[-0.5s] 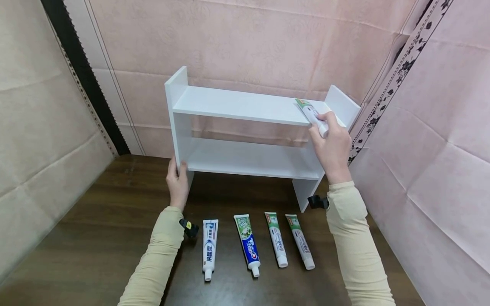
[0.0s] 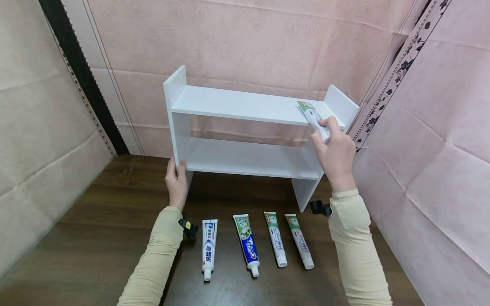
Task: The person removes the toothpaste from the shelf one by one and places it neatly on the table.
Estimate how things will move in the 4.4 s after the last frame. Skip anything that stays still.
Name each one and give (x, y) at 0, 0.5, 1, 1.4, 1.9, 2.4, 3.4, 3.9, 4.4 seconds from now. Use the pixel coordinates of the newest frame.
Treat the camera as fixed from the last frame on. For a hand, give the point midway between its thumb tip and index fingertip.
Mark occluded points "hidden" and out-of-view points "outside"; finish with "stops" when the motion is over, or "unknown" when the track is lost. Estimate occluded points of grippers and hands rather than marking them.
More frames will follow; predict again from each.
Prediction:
white and green toothpaste tube: (314, 122) (316, 128) (320, 135) (321, 139) (322, 145) (326, 156) (329, 196) (340, 219) (335, 234)
right hand: (317, 127) (321, 137) (325, 146) (326, 151) (326, 157) (332, 168) (336, 204) (344, 221) (336, 231)

